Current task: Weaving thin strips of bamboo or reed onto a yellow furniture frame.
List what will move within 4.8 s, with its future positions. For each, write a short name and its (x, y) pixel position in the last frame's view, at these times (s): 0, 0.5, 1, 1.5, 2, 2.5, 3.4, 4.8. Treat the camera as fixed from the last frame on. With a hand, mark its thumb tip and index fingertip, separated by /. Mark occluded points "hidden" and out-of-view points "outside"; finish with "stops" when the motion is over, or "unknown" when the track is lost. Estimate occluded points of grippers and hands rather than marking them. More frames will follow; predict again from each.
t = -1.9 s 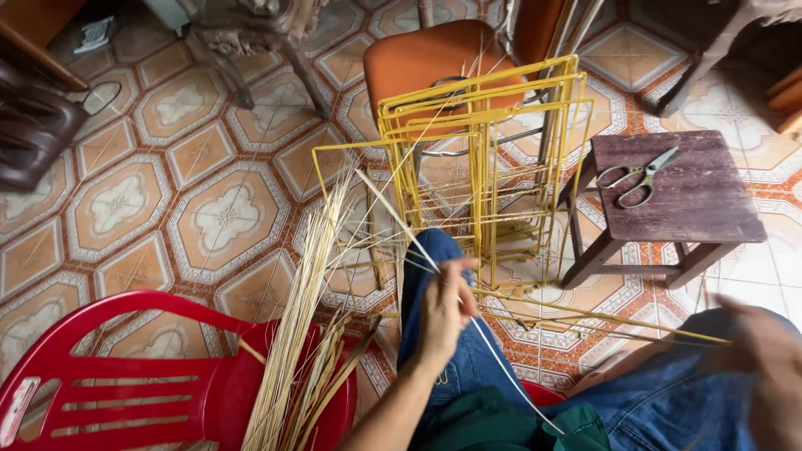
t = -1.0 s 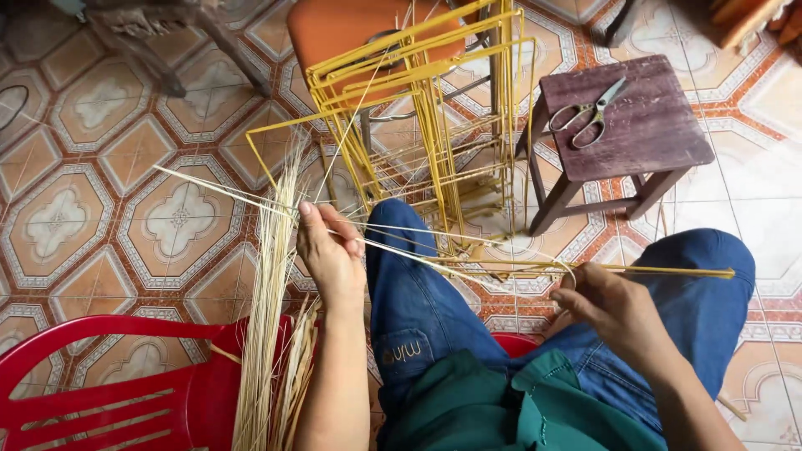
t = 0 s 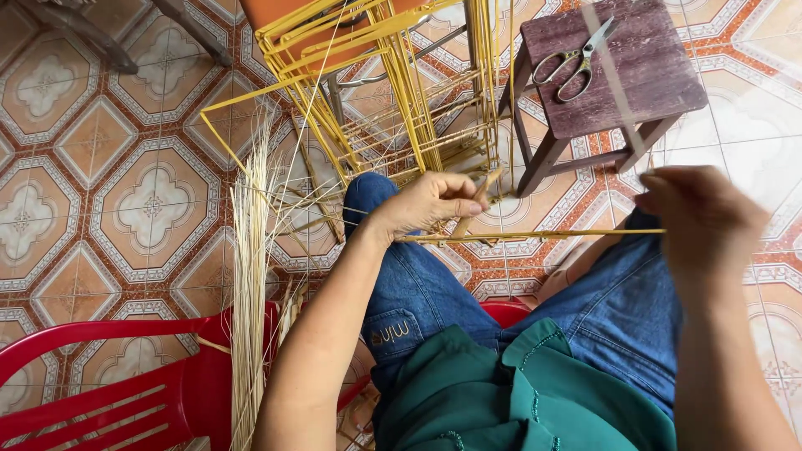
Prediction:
yellow wire frame: (558, 234) (576, 232) (578, 238) (573, 238) (565, 242) (574, 241) (571, 239) (573, 233)
thin pale reed strip: (639, 157) (525, 216) (523, 232) (476, 233) (466, 238) (463, 232) (458, 232) (451, 229)
flat tan binding strip: (480, 194) (546, 224) (547, 209) (521, 175) (478, 246) (544, 267) (515, 264) (494, 254)
left hand: (480, 211)/(481, 210) (539, 212)/(557, 202) (537, 189)/(548, 154) (461, 240)/(465, 221) (473, 243)/(469, 237) (474, 238)/(473, 228) (481, 246)/(487, 228) (496, 200)/(491, 207)
right hand: (658, 183)/(658, 180) (482, 228)/(486, 214) (478, 236)/(482, 231) (478, 220)/(485, 224) (487, 269)/(492, 246) (544, 213)/(509, 214) (507, 250)/(490, 255) (508, 272)/(500, 283)

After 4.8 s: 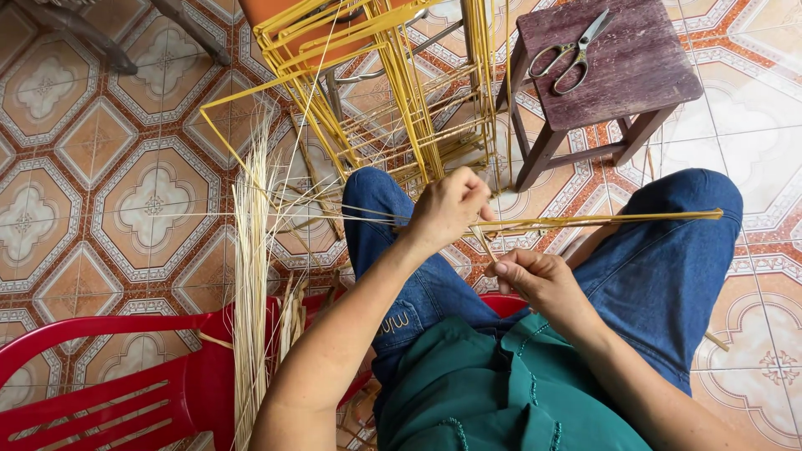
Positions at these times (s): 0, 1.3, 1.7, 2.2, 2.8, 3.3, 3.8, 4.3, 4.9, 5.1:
yellow wire frame: (560, 222) (555, 227) (555, 230) (553, 222) (553, 229) (557, 229) (552, 233) (544, 234) (552, 227) (552, 227)
thin pale reed strip: (445, 224) (432, 233) (439, 233) (434, 230) (440, 233) (437, 233) (423, 240) (415, 238) stops
thin pale reed strip: hidden hidden hidden hidden hidden hidden hidden hidden (310, 183) (247, 144)
flat tan binding strip: (487, 248) (497, 258) (505, 255) (530, 269) (519, 176) (510, 246) (501, 218) (508, 249) stops
left hand: (488, 195)/(483, 201) (478, 217)/(450, 168) (476, 223)/(486, 217) (491, 228)/(478, 225) (485, 240)/(485, 225) (488, 242)/(497, 227) (493, 224)/(486, 220) (494, 235)/(494, 226) (323, 179)/(318, 176) (251, 141)/(262, 140)
right hand: (502, 265)/(494, 276) (492, 248)/(489, 249) (526, 272)/(515, 267) (574, 297)/(567, 310) (575, 153)/(543, 145) (528, 265)/(515, 262) (522, 261)/(513, 234) (507, 259)/(502, 274) stops

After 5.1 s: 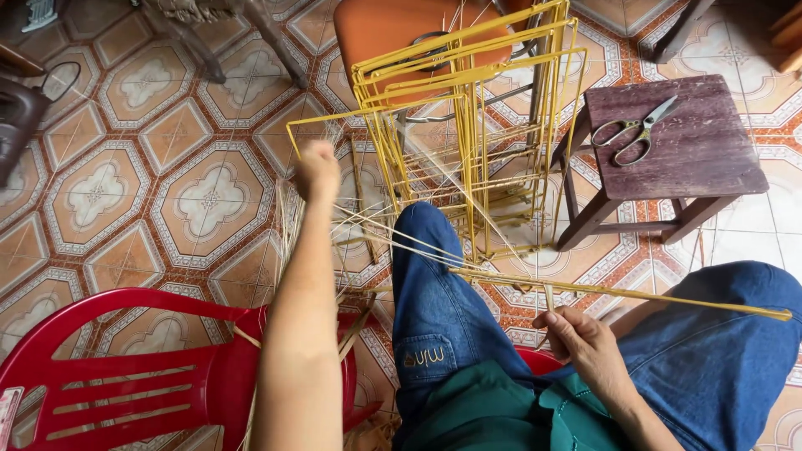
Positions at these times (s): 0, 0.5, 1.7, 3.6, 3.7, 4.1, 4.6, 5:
thin pale reed strip: (482, 272) (482, 272) (482, 272) (469, 264) (467, 264) (480, 265) hidden hidden
thin pale reed strip: (320, 157) (235, 77) (481, 263) hidden hidden (602, 224) (522, 275) (497, 269)
flat tan binding strip: (550, 301) (547, 288) hidden (542, 253) (537, 252) (555, 232) (592, 255) (590, 205)
left hand: (323, 155)/(333, 156) (277, 41)/(274, 52) (475, 227)/(502, 221) (550, 257)/(522, 256) (551, 265)/(518, 265) (557, 262)/(561, 262) (570, 262)/(578, 253) (542, 271)/(545, 249)
right hand: (551, 317)/(537, 329) (573, 321)/(568, 302) (727, 311)/(700, 310) unknown

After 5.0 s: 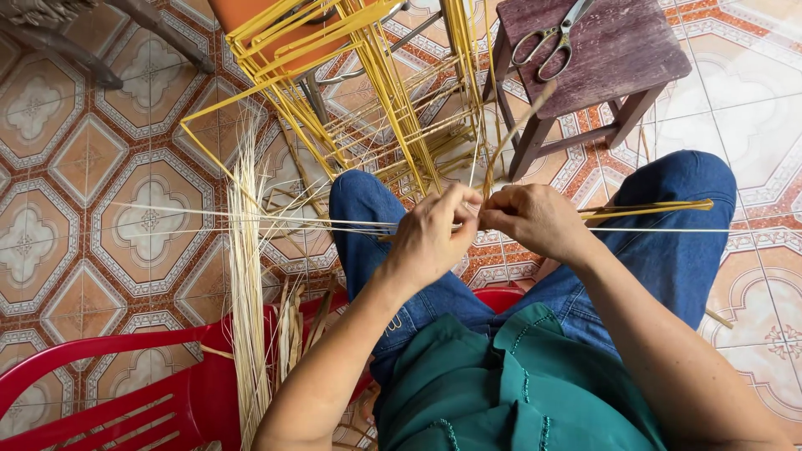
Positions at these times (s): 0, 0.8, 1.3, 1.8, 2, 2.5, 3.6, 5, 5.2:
flat tan binding strip: (511, 135) (495, 240) (498, 206) (507, 243) (550, 250) (498, 225) (537, 266) (538, 263) (521, 183)
left hand: (475, 217)/(472, 194) (478, 231)/(484, 219) (490, 213)/(483, 206) (478, 221)/(488, 219) (493, 233)/(493, 222) (497, 214)/(490, 227) (485, 202)/(475, 157) (510, 237)/(510, 221) (515, 218)/(505, 217)
right hand: (481, 220)/(486, 217) (501, 256)/(501, 250) (528, 241)/(515, 233) (514, 259)/(515, 254) (533, 220)/(520, 225) (511, 254)/(506, 227) (532, 253)/(513, 259) (534, 245)/(523, 251) (576, 216)/(548, 215)

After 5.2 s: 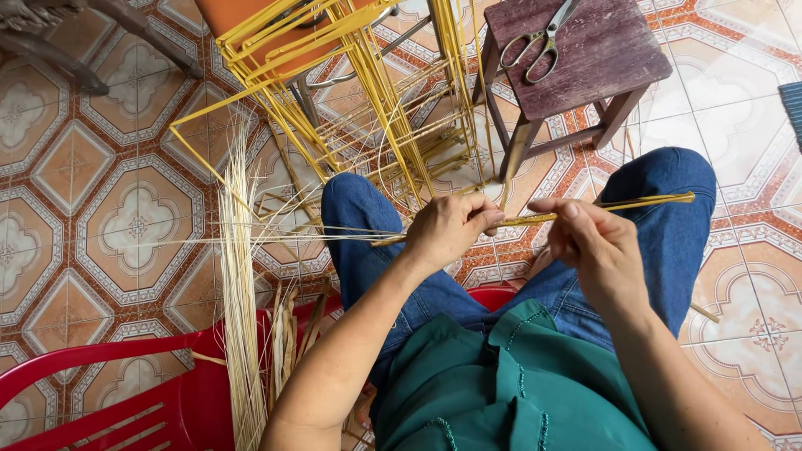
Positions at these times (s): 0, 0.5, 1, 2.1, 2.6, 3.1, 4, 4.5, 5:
yellow wire frame: (535, 218) (533, 220) (535, 218) (529, 222) (537, 220) (502, 212) (512, 200) (512, 204) (545, 227)
thin pale reed strip: (426, 233) (424, 234) (422, 234) (415, 239) (415, 236) (378, 232) (390, 221) (394, 224) (412, 243)
thin pale reed strip: hidden hidden hidden hidden hidden hidden (95, 427) outside (351, 166)
flat tan binding strip: (509, 182) (502, 239) (504, 204) (507, 205) (514, 218) (527, 159) (535, 148) (534, 155) (520, 181)
left hand: (504, 216)/(493, 216) (496, 223)/(494, 230) (507, 215)/(499, 216) (504, 221)/(497, 218) (501, 229)/(493, 218) (364, 245)/(358, 230) (123, 403)/(126, 390) outside (307, 205)/(311, 177)
right hand: (562, 213)/(536, 212) (509, 257)/(507, 248) (568, 194)/(538, 193) (549, 193)/(528, 198) (515, 204)/(518, 194) (526, 186)/(524, 185) (535, 172)/(539, 178) (533, 179)/(537, 180) (519, 205)/(532, 167)

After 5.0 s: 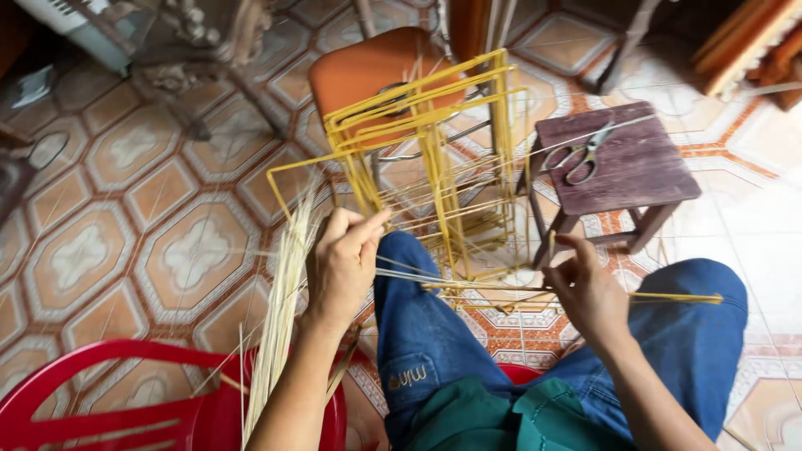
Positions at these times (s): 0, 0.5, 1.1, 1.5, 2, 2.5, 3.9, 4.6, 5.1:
yellow wire frame: (570, 292) (565, 288) (561, 289) (566, 282) (565, 278) (564, 278) (565, 279) (579, 273) hidden
thin pale reed strip: (420, 207) (446, 237) (474, 276) (478, 240) (460, 269) (456, 270) (456, 272) (471, 265) hidden
flat tan binding strip: (550, 248) (550, 247) (550, 253) (564, 259) (566, 262) (562, 257) (549, 279) (592, 267) hidden
left hand: (378, 231)/(387, 209) (406, 239)/(418, 232) (523, 274)/(528, 258) (500, 247)/(505, 233) (512, 270)/(526, 261) (528, 283)/(535, 272) (534, 282)/(536, 280) (534, 301)/(534, 284) (316, 359)/(316, 354)
right hand: (548, 269)/(562, 238) (540, 272)/(564, 221) (544, 271)/(566, 226) (544, 277)/(579, 237) (549, 279)/(585, 245) (562, 259)/(583, 224) (560, 287)/(566, 280) (603, 260)/(601, 265) unknown

